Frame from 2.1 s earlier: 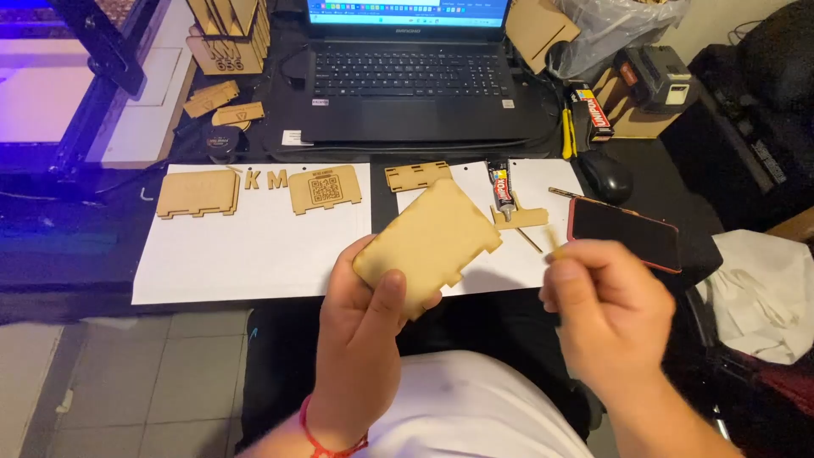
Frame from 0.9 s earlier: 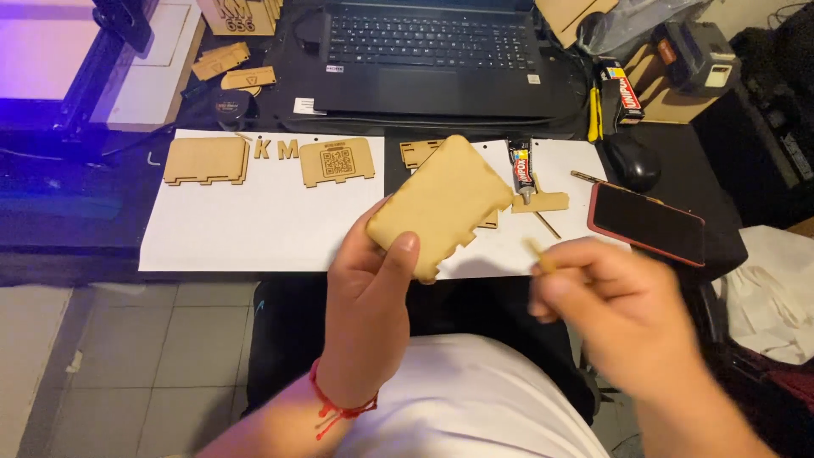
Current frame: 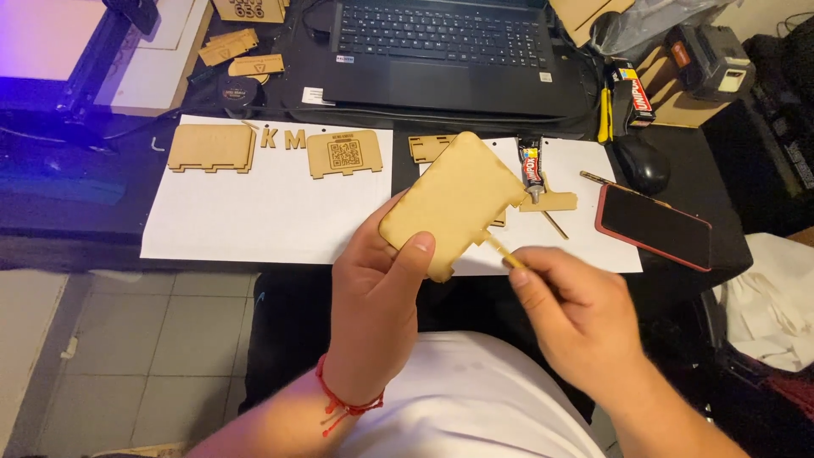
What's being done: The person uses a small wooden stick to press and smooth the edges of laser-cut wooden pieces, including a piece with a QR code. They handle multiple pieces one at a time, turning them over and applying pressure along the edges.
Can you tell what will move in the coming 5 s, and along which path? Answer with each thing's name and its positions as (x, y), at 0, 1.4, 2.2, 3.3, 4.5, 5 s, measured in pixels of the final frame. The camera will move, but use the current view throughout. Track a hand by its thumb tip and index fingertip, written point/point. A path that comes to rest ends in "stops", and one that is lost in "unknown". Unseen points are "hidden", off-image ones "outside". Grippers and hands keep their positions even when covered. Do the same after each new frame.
tabbed wooden panel with QR code: (452, 205) (471, 199) (466, 196) (578, 126) (583, 145) (562, 104)
small wooden stick: (505, 253) (480, 268) (492, 269) (561, 214) (553, 220) (644, 199)
left hand: (425, 239)/(422, 191) (440, 231)/(449, 186) (433, 230)/(442, 182) (552, 133)/(561, 106) (559, 144)/(567, 128) (527, 114)/(537, 92)
right hand: (519, 275)/(509, 267) (504, 279)/(493, 306) (508, 282)/(498, 266) (571, 221)/(564, 229) (572, 224)/(562, 228) (656, 208)/(637, 215)

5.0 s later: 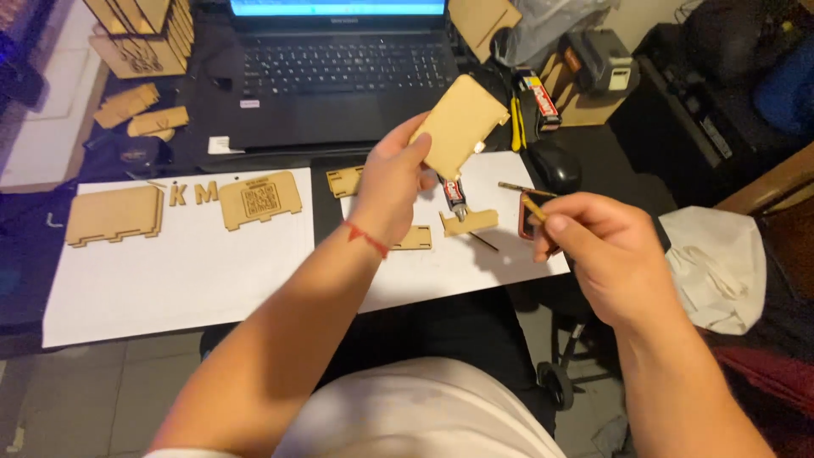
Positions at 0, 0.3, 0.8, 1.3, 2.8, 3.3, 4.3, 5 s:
tabbed wooden panel with QR code: (459, 126) (446, 145) (448, 150) (449, 154) (437, 187) (410, 192) (496, 179) (496, 180)
small wooden stick: (537, 211) (504, 219) (480, 218) (482, 228) (567, 194) (507, 238) (476, 233) (476, 232)
left hand: (426, 140)/(436, 116) (417, 170)/(414, 133) (418, 181)/(417, 144) (420, 183)/(418, 147) (396, 209)/(410, 189) (393, 177)/(390, 180) (495, 143)/(499, 166) (495, 143)/(498, 166)
right hand: (548, 219)/(534, 228) (518, 231)/(514, 225) (499, 230)/(494, 228) (503, 238)/(495, 237) (583, 210)/(579, 203) (527, 244)/(519, 235) (491, 237)/(488, 244) (494, 237)/(489, 238)

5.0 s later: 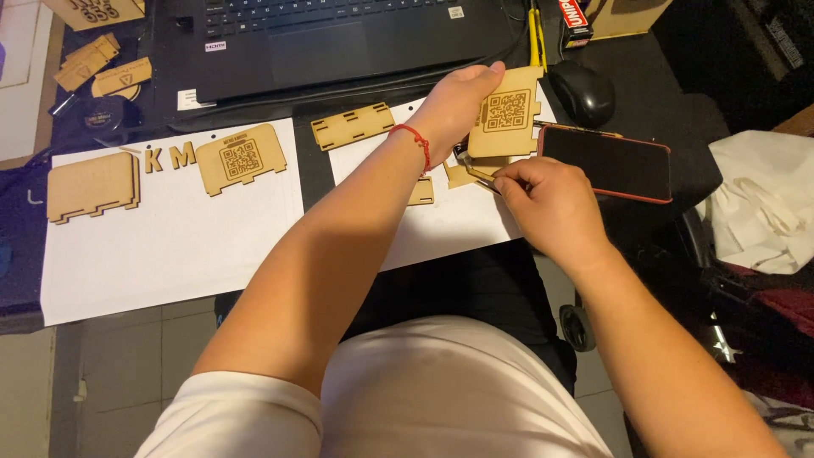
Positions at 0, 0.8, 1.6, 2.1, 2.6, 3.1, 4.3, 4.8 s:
tabbed wooden panel with QR code: (504, 112) (499, 108) (503, 109) (503, 111) (503, 110) (497, 106) (440, 136) (443, 138)
small wooden stick: (482, 177) (486, 174) (481, 178) (477, 177) (483, 171) (543, 163) (492, 210) (499, 218)
left hand: (502, 63)/(506, 94) (496, 62)/(500, 91) (498, 63)/(504, 92) (499, 63)/(508, 91) (500, 63)/(507, 92) (494, 58)/(506, 81) (450, 55)/(429, 101) (452, 57)/(429, 103)
right hand: (503, 181)/(497, 183) (505, 184)/(503, 181) (495, 189)/(494, 189) (491, 186)/(493, 191) (498, 182)/(506, 193) (561, 177)/(554, 176) (518, 214)/(512, 221) (532, 222)/(524, 226)

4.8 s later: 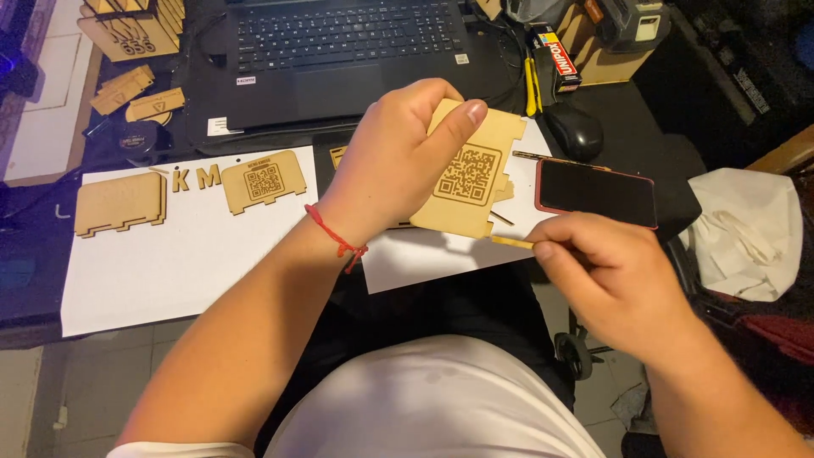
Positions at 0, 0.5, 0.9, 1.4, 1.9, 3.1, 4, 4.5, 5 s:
tabbed wooden panel with QR code: (467, 170) (469, 175) (469, 176) (462, 180) (466, 199) (467, 212) stops
small wooden stick: (513, 242) (507, 240) (507, 239) (527, 247) (533, 243) (523, 241) (529, 230) stops
left hand: (478, 104)/(454, 140) (482, 109)/(462, 144) (482, 112)/(461, 148) (473, 112)/(457, 148) (479, 129)/(466, 165) (486, 145)/(458, 183) (489, 148)/(460, 185) (487, 146)/(456, 185) (485, 144)/(466, 181)
right hand: (542, 245)/(535, 249) (537, 242)/(529, 251) (535, 239)/(529, 249) (548, 258)/(544, 270) (550, 252)/(551, 284) (549, 245)/(540, 239) (556, 239)/(545, 236) (555, 242)/(542, 237) (548, 242)/(549, 225)

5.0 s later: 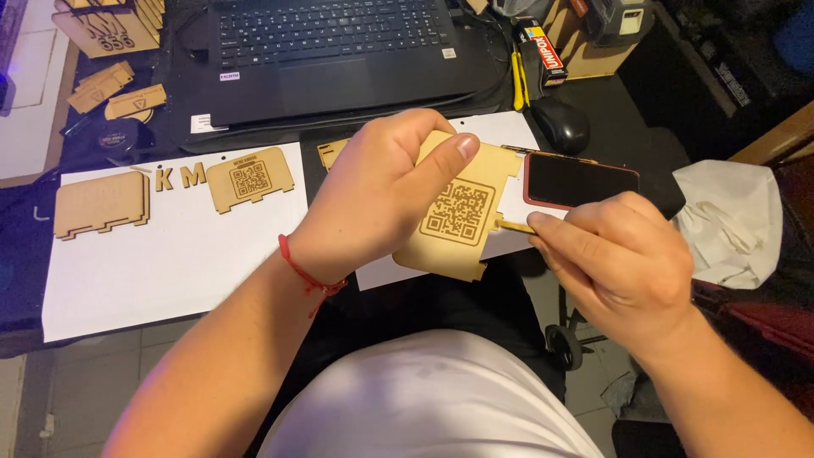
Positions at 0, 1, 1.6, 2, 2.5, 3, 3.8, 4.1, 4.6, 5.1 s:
tabbed wooden panel with QR code: (457, 206) (441, 112) (499, 137) (497, 138) (499, 138) (483, 140) (474, 177) (475, 179) (478, 182) (480, 183)
small wooden stick: (515, 226) (525, 206) (485, 203) (477, 199) (479, 200) (536, 212) (526, 197) (528, 201) (536, 194) (530, 210)
left hand: (473, 139)/(455, 177) (430, 54)/(436, 79) (498, 96)/(502, 120) (498, 97)/(500, 122) (497, 96)/(500, 120) (492, 87)/(485, 111) (489, 111)/(465, 151) (492, 111)/(465, 151) stops
right hand: (537, 236)/(537, 219) (543, 214)/(527, 208) (503, 208)/(498, 219) (495, 206)/(489, 216) (495, 203)/(490, 214) (560, 220)/(545, 219) (549, 204)/(542, 196) (549, 205)/(541, 200) (562, 199)/(555, 195) (557, 214)/(543, 206)

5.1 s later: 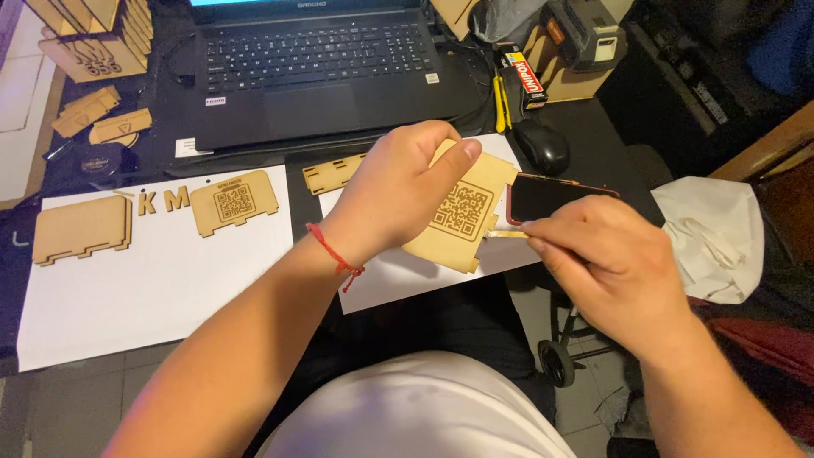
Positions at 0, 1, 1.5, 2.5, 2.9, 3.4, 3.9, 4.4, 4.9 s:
tabbed wooden panel with QR code: (460, 207) (467, 144) (480, 152) (479, 152) (477, 153) (476, 153) (478, 149) (470, 178) (452, 243)
small wooden stick: (510, 234) (480, 218) (470, 219) (466, 217) (465, 217) (466, 218) (478, 214) (562, 214) (539, 210)
left hand: (474, 143)/(446, 178) (467, 103)/(473, 123) (480, 114)/(486, 137) (478, 115)/(483, 140) (475, 114)/(481, 139) (475, 115)/(480, 139) (475, 111)/(482, 133) (476, 121)/(472, 145) (469, 174)/(447, 216)
right hand: (537, 238)/(522, 230) (502, 226)/(493, 221) (487, 224)/(481, 220) (482, 223)/(478, 220) (481, 223)/(477, 220) (483, 222)/(478, 220) (497, 220)/(488, 217) (579, 224)/(578, 211) (569, 220)/(565, 218)

